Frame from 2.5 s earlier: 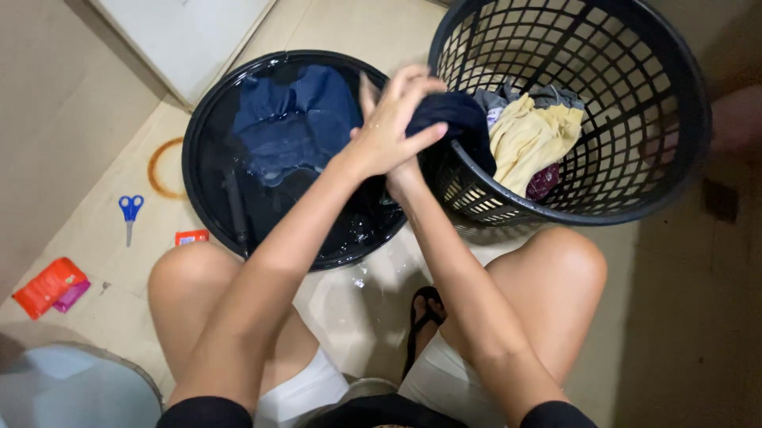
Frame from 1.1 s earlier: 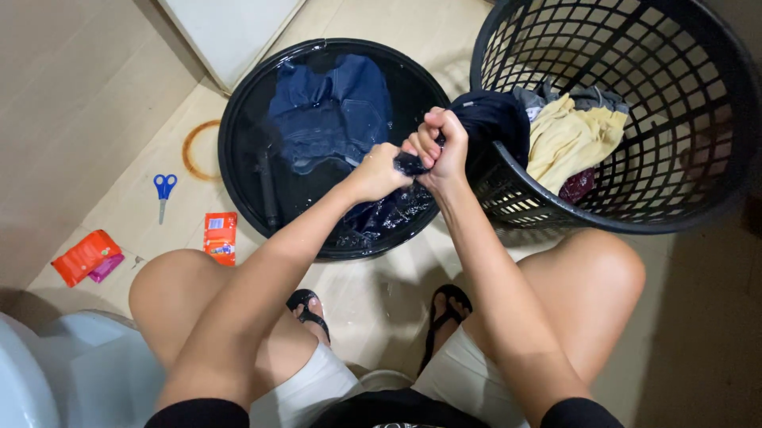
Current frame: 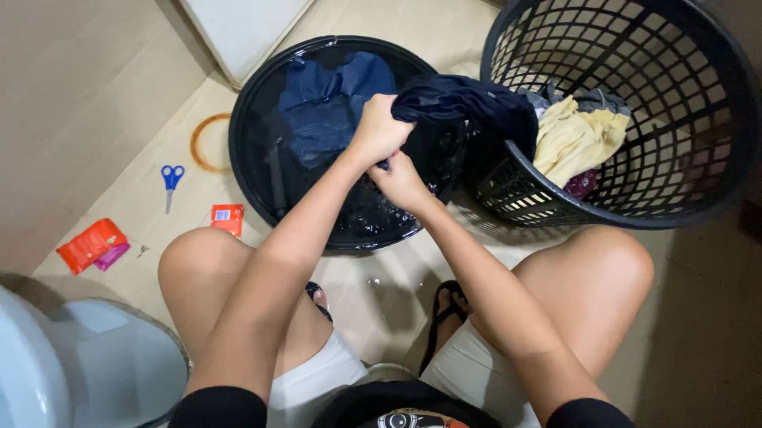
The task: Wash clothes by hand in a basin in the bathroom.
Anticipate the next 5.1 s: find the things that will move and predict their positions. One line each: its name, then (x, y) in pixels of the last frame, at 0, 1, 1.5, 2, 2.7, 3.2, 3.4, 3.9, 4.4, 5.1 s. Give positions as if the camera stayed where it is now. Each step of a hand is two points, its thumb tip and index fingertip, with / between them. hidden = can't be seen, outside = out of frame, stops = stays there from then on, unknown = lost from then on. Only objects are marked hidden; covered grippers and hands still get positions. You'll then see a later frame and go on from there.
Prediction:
dark navy garment: (450, 102) (517, 69) (540, 104) (555, 105) stops
blue shorts: (331, 105) (331, 105) (331, 105) (331, 105) (351, 104) (345, 106) (346, 109) (349, 117) (398, 121) (381, 157)
left hand: (414, 115)/(411, 112) (474, 76)/(480, 60) (526, 131)/(528, 100) (362, 132)/(365, 123) (335, 170)/(326, 154) (339, 155)/(326, 148) (357, 163)/(325, 150) (356, 164)/(329, 153) (365, 123)/(364, 124) (330, 94)/(327, 98)
right hand: (365, 163)/(366, 149) (488, 125)/(511, 105) (552, 90)/(573, 94) (380, 128)/(385, 113) (396, 180)/(400, 177) (391, 174)/(399, 169) (392, 173)/(407, 153) (409, 127)/(408, 120) (452, 86)/(469, 19) (442, 108)/(448, 87)

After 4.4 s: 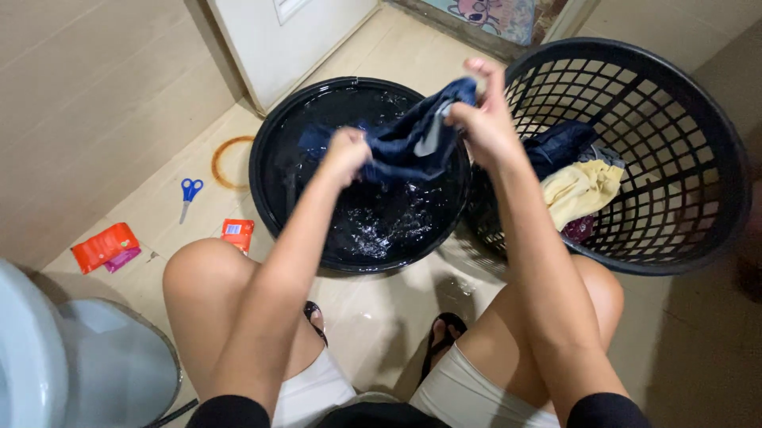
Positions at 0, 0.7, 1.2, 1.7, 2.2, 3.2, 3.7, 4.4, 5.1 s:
blue shorts: (402, 143) (386, 172) (383, 175) (381, 182) (395, 166) (383, 192) (396, 166) (386, 124) (417, 150)
left hand: (373, 147)/(372, 148) (344, 116)/(341, 120) (352, 213)/(356, 197) (341, 205)/(350, 192) (356, 115)/(357, 130) (391, 215)/(387, 204) (398, 170)/(397, 151) (417, 162)/(359, 134) (435, 188)/(435, 156)
right hand: (452, 116)/(469, 62) (442, 135)/(449, 117) (410, 218)/(417, 201) (412, 196)/(422, 196) (457, 92)/(418, 108) (381, 230)/(398, 196) (386, 166)/(403, 128) (359, 107)/(389, 96) (428, 130)/(430, 111)

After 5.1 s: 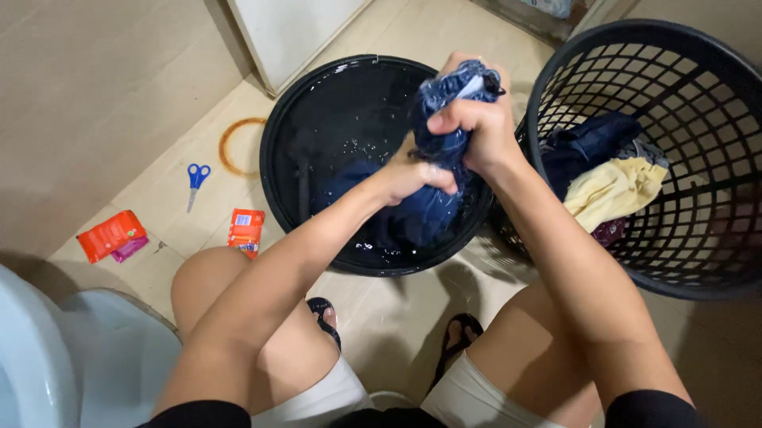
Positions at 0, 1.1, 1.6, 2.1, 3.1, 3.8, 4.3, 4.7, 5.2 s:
blue shorts: (436, 149) (366, 146) (364, 149) (515, 113) (559, 139) (488, 171) (497, 159) (506, 140) (523, 120)
left hand: (451, 183)/(452, 148) (374, 97)/(371, 98) (364, 137)/(346, 132) (514, 150)/(495, 60) (500, 165)/(496, 156) (508, 138)/(525, 147) (530, 120)/(512, 138) (515, 122)/(504, 103) (478, 144)/(449, 96)
right hand: (447, 122)/(451, 101) (353, 199)/(365, 198) (360, 198)/(374, 198) (423, 138)/(417, 119) (540, 100)/(534, 121) (530, 157)/(500, 169) (500, 218)/(445, 193) (442, 179)/(448, 160) (479, 107)/(480, 118)

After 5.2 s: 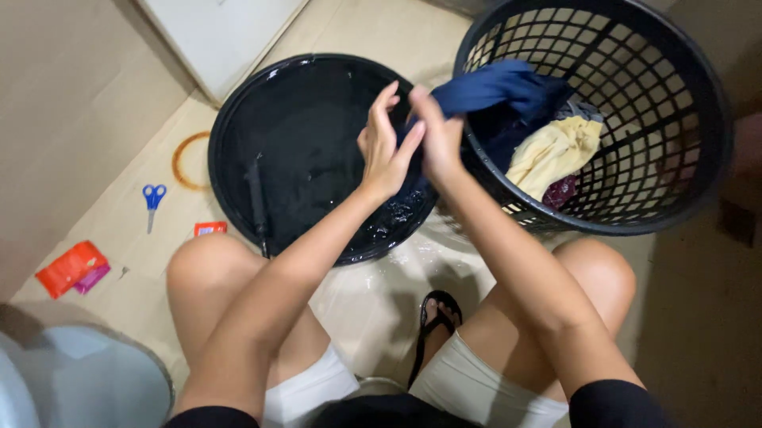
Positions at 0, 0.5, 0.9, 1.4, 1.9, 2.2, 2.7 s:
blue shorts: (464, 100) (422, 110) (428, 113) (426, 111) (433, 103) (501, 118) (527, 131)
left hand: (424, 128)/(390, 85) (385, 136)/(351, 96) (384, 159)/(373, 151) (378, 170)/(374, 150) (428, 181)/(383, 125) (499, 198)/(485, 117) (511, 206)/(501, 187)
right hand: (420, 92)/(424, 103) (401, 79)/(381, 86) (369, 108)/(366, 110) (368, 117)/(377, 134) (376, 110)/(378, 122) (493, 93)/(496, 100) (542, 156)/(549, 149)

